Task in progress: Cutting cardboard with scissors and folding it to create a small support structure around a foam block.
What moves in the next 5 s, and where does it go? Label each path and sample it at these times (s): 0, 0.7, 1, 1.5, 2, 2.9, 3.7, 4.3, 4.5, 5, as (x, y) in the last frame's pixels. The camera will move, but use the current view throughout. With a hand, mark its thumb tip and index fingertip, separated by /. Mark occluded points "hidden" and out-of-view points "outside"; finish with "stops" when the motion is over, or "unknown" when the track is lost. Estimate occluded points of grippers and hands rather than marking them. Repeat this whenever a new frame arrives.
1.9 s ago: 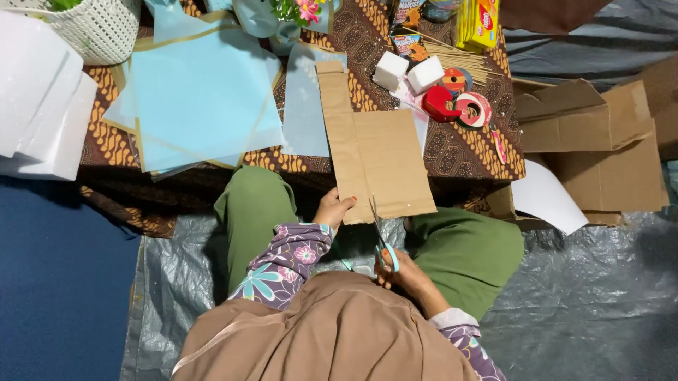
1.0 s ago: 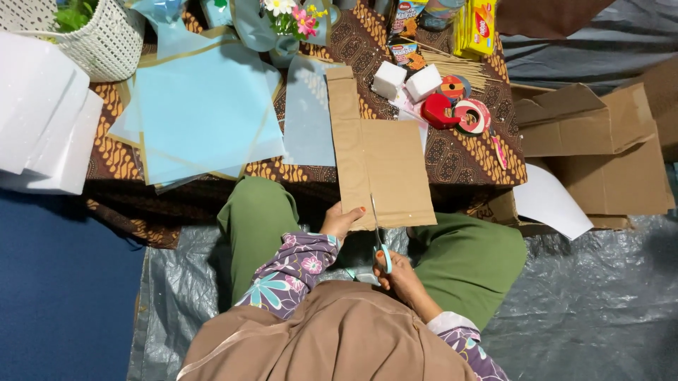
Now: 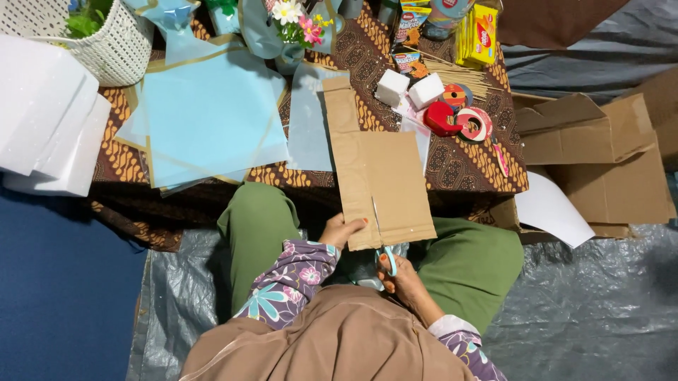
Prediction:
scissors with light blue handles: (385, 246) (381, 249) (382, 249) (381, 252) (382, 248) (381, 245) (379, 243) (380, 240) (382, 244) (470, 277)
rectangular cardboard sheet: (392, 187) (387, 192) (389, 199) (388, 200) (390, 202) (393, 208) (394, 212) (397, 212) (397, 213) (325, 174)
left hand: (365, 224)/(358, 219) (355, 199)/(349, 197) (358, 205)/(353, 203) (358, 197)/(351, 197) (360, 201)/(353, 199) (362, 205)/(354, 204) (364, 208)/(357, 207) (366, 210)/(357, 209) (366, 207)/(357, 207) (327, 161)/(332, 154)
right hand: (382, 253)/(382, 264) (380, 256)/(380, 268) (381, 251)/(379, 267) (379, 258)/(381, 271) (379, 255)/(380, 271) (381, 253)/(379, 258) (377, 252)/(376, 259) (378, 248)/(378, 261) (383, 248)/(380, 260) (457, 292)/(455, 270)

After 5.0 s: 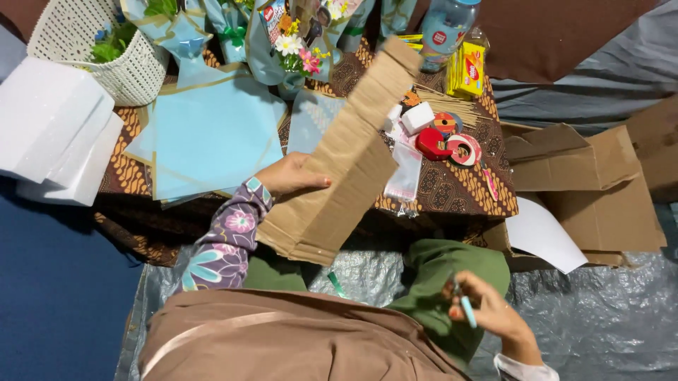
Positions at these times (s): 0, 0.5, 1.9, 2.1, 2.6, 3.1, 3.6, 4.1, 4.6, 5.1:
scissors with light blue handles: (462, 300) (454, 204) (413, 272) (407, 267) (402, 255) (403, 255) (404, 256) (404, 251) (400, 240) (398, 236)
rectangular cardboard sheet: (323, 196) (362, 227) (339, 169) (340, 170) (346, 177) (346, 178) (348, 181) (347, 178) stops
left hand: (325, 183)/(330, 177) (362, 163)/(368, 132) (328, 194)/(331, 187) (328, 197)/(331, 189) (336, 205)/(340, 199) (336, 205)/(339, 199) (337, 209)/(340, 200) (338, 206)/(339, 198) (341, 203)/(335, 194) (339, 207)/(331, 195)
right hand: (449, 315)/(447, 293) (418, 220)/(432, 212) (413, 291)/(410, 297) (407, 282)/(405, 291) (401, 269)/(397, 280) (401, 271)/(408, 284) (401, 269)/(405, 280) (397, 266)/(403, 278) (391, 249)/(403, 272) (390, 243)/(397, 263)

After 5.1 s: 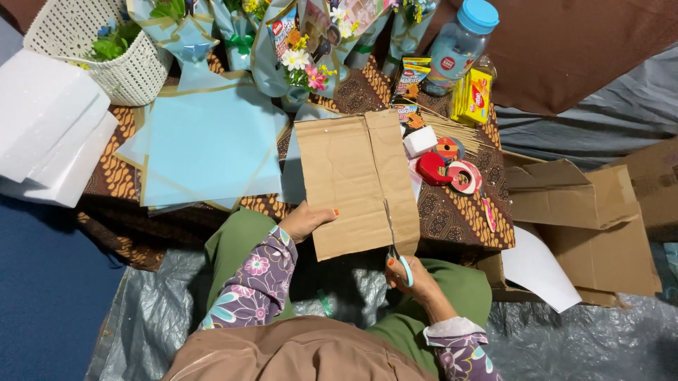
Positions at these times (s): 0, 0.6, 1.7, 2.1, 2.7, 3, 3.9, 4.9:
scissors with light blue handles: (396, 250) (394, 248) (398, 206) (396, 203) (400, 209) (398, 208) (398, 205) (444, 205)
rectangular cardboard sheet: (343, 187) (341, 189) (350, 156) (350, 152) (354, 167) (352, 169) (355, 171) (345, 184)
left hand: (338, 216)/(331, 203) (339, 216)/(330, 203) (344, 182)/(334, 173) (342, 180)/(335, 172) (346, 190)/(343, 185) (345, 189)/(341, 185) (346, 191)/(342, 188) (337, 208)/(325, 196)
right hand: (387, 257)/(393, 277) (381, 250)/(390, 275) (388, 211)/(397, 241) (386, 205)/(392, 227) (389, 213)/(400, 237) (388, 212)/(399, 235) (392, 205)/(393, 227) (438, 231)/(457, 220)

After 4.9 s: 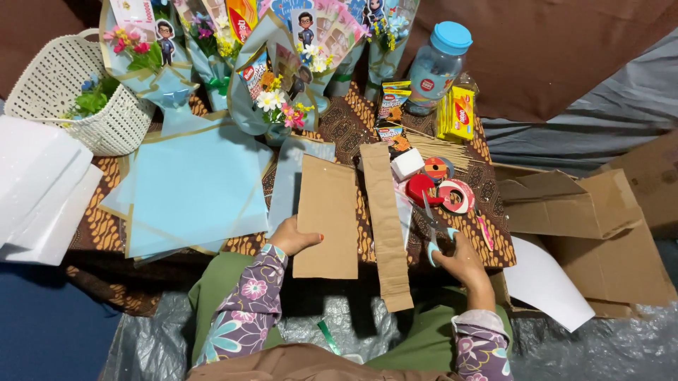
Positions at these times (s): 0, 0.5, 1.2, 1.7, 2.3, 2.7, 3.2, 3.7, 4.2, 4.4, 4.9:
long cardboard strip: (386, 226) (386, 226) (386, 226) (393, 233) (368, 249) (366, 251) (351, 238) (319, 213) (319, 207) (318, 207) (273, 209)
left hand: (323, 241)/(312, 228) (308, 225)/(292, 204) (321, 225)/(314, 209) (338, 222)/(332, 208) (309, 195)/(305, 191) (304, 197)/(306, 179) (301, 200)/(300, 191) (244, 191)/(243, 177) (240, 187)/(251, 173) (284, 198)/(283, 190) (239, 186)/(234, 180)
right hand: (432, 253)/(451, 238) (444, 256)/(461, 248) (410, 226)/(419, 215) (398, 232)/(399, 223) (390, 253)/(384, 246) (385, 253)/(382, 248) (374, 254)/(371, 247) (400, 225)/(401, 224) (399, 216)/(400, 217) (405, 215)/(403, 218) (412, 228)/(409, 240)

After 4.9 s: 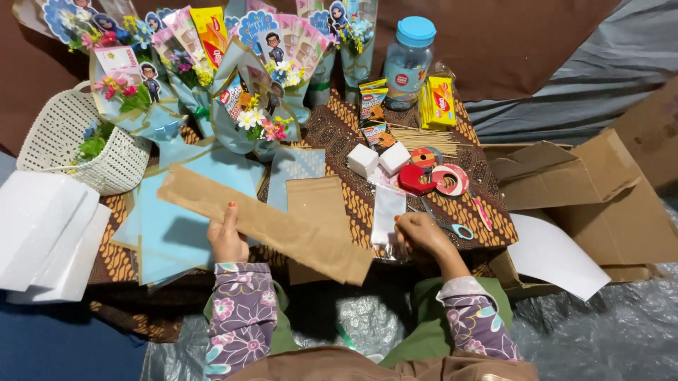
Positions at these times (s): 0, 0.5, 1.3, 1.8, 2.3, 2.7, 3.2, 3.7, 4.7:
long cardboard strip: (265, 223) (321, 256) (313, 261) (310, 272) (300, 270) (298, 270) (305, 271) (316, 275) (314, 277)
small white foam block: (394, 158) (389, 156) (327, 178) (317, 196) (308, 203) (309, 202) (306, 197) (320, 199) (325, 200)
left hand: (229, 206)/(225, 202) (322, 221)/(325, 203) (318, 216)/(315, 189) (312, 222)/(311, 188) (313, 215)/(307, 188) (315, 220)/(307, 188) (305, 202)/(302, 185) (313, 204)/(313, 187) (316, 206)/(316, 188)
right hand: (399, 223)/(399, 234) (388, 174)/(408, 152) (327, 188)/(347, 160) (328, 213)/(333, 177) (325, 220)/(327, 188) (323, 220)/(328, 187) (335, 195)/(341, 167) (334, 198)/(333, 193) (341, 196)/(338, 198)

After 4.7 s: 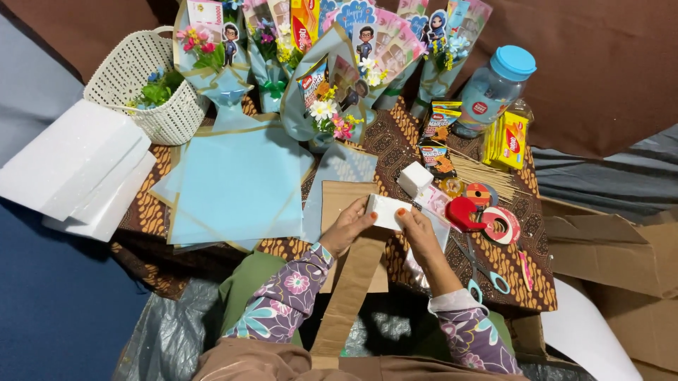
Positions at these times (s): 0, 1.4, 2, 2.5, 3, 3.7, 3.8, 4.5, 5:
small white foam block: (389, 213) (394, 210) (392, 220) (388, 223) (386, 222) (383, 221) (382, 220) (389, 228) (395, 229)
left hand: (376, 215)/(378, 196) (372, 217)/(370, 224) (370, 215)/(365, 226) (383, 233)/(377, 223) (384, 239)/(379, 202) (380, 223)/(376, 217) (383, 225)/(377, 217) (391, 242)/(385, 215) (375, 241)/(373, 252)
right hand: (399, 210)/(393, 211) (388, 229)/(408, 201) (392, 232)/(406, 208) (383, 241)/(403, 209) (384, 240)/(394, 217) (382, 235)/(386, 219) (382, 235)/(385, 219) (398, 245)/(402, 213) (403, 233)/(398, 218)

